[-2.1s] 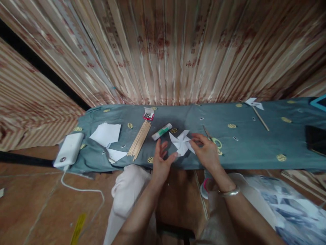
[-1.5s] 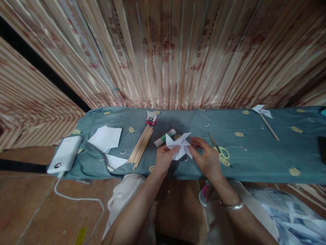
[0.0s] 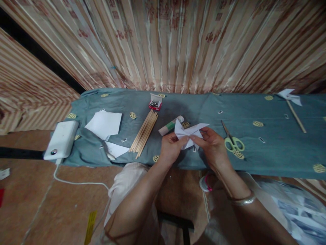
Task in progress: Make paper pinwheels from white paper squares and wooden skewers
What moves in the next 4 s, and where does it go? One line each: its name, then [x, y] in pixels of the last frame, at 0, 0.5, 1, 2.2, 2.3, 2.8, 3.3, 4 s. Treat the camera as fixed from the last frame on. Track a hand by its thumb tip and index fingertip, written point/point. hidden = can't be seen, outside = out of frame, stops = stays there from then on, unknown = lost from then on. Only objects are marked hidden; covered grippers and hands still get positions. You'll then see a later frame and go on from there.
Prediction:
white paper pinwheel: [189, 135] [190, 136] [189, 134] [192, 134] [192, 134] [191, 135] [192, 135] [179, 126]
left hand: [193, 137]/[189, 135] [195, 138]/[190, 137] [192, 136]/[189, 135] [196, 135]/[191, 133] [196, 135]/[191, 134] [192, 135]/[191, 134] [194, 137]/[192, 134] [182, 127]/[180, 126]
right hand: [190, 135]/[195, 128] [190, 135]/[194, 129] [190, 136]/[194, 128] [194, 136]/[198, 129] [194, 135]/[198, 129] [192, 136]/[197, 130] [193, 135]/[197, 131] [198, 124]/[197, 124]

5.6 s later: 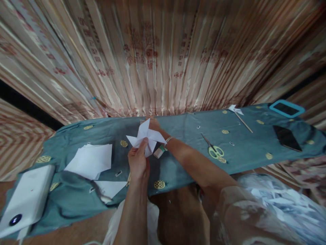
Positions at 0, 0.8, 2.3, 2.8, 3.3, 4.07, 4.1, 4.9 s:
white paper pinwheel: [146, 138] [146, 137] [167, 146] [167, 146] [170, 147] stops
left hand: [149, 138]/[148, 140] [149, 137]/[147, 139] [170, 145]/[167, 146] [171, 145]/[168, 146] [174, 146]/[171, 147] stops
right hand: [140, 115]/[141, 113] [149, 124]/[149, 124] [178, 160]/[178, 159] [183, 158]/[179, 160] [185, 155]/[182, 156] [185, 159]/[183, 164] stops

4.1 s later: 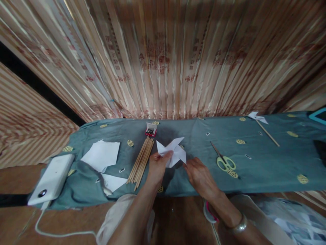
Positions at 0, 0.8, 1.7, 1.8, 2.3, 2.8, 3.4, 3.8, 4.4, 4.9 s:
white paper pinwheel: [172, 151] [172, 152] [176, 153] [177, 154] [183, 157] [183, 159] [183, 158] [183, 159] [183, 159] [178, 156]
left hand: [176, 151]/[173, 151] [175, 151]/[173, 150] [178, 154]/[176, 153] [180, 154]/[177, 154] [187, 158]/[183, 156] [187, 159]/[183, 157] [186, 160]/[183, 157] [187, 161]/[184, 157] [187, 160]/[184, 158] [182, 156]/[179, 155]
right hand: [187, 166]/[184, 170] [187, 167]/[184, 172] [198, 161]/[197, 161] [195, 161]/[195, 162] [186, 162]/[186, 162] stops

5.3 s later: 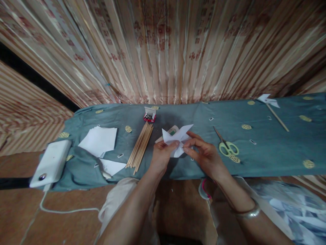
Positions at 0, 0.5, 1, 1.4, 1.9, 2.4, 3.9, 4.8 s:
white paper pinwheel: [178, 140] [181, 143] [181, 144] [181, 144] [181, 143] [181, 144] [184, 146] [184, 146]
left hand: [182, 141]/[179, 139] [186, 144]/[182, 141] [185, 145]/[182, 142] [185, 145]/[182, 141] [185, 145]/[182, 141] [186, 145]/[183, 142] [188, 146]/[184, 144] [187, 146]/[182, 147]

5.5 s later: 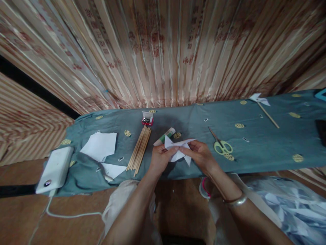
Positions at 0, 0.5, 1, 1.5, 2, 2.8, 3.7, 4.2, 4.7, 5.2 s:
left hand: [182, 148]/[178, 147] [181, 146]/[178, 147] [179, 147]/[177, 146] [179, 146]/[177, 147] [180, 147]/[177, 143] [181, 149]/[178, 145] [180, 148]/[177, 144] [181, 148]/[177, 144] [180, 148]/[177, 144] [176, 148]/[173, 143]

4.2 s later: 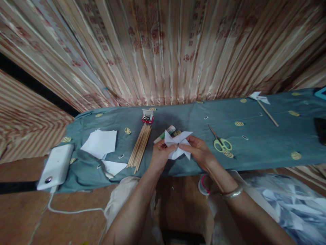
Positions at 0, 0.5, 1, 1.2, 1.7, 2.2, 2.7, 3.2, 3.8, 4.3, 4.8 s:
white paper pinwheel: [178, 144] [178, 144] [176, 144] [180, 140] [188, 139] [192, 139] [195, 142] [188, 181] [184, 175] [184, 171] [183, 171]
wooden skewer: hidden hidden hidden hidden hidden hidden [144, 133] [181, 188] [183, 179] [185, 180] [184, 181]
left hand: [181, 145]/[177, 141] [180, 145]/[177, 141] [176, 145]/[173, 141] [151, 134]/[155, 135] [140, 136]/[141, 134] [139, 137]/[141, 135] [145, 139]/[147, 136] [185, 180]/[184, 179] [184, 177]/[186, 180] [183, 181]/[185, 182] [182, 182]/[184, 183]
right hand: [178, 146]/[177, 139] [178, 146]/[176, 140] [177, 146]/[175, 142] [181, 143]/[180, 138] [191, 141]/[188, 136] [195, 141]/[191, 137] [197, 144]/[193, 140] [193, 179]/[193, 181] [191, 170]/[187, 171] [191, 164]/[187, 164] [189, 163]/[186, 164]

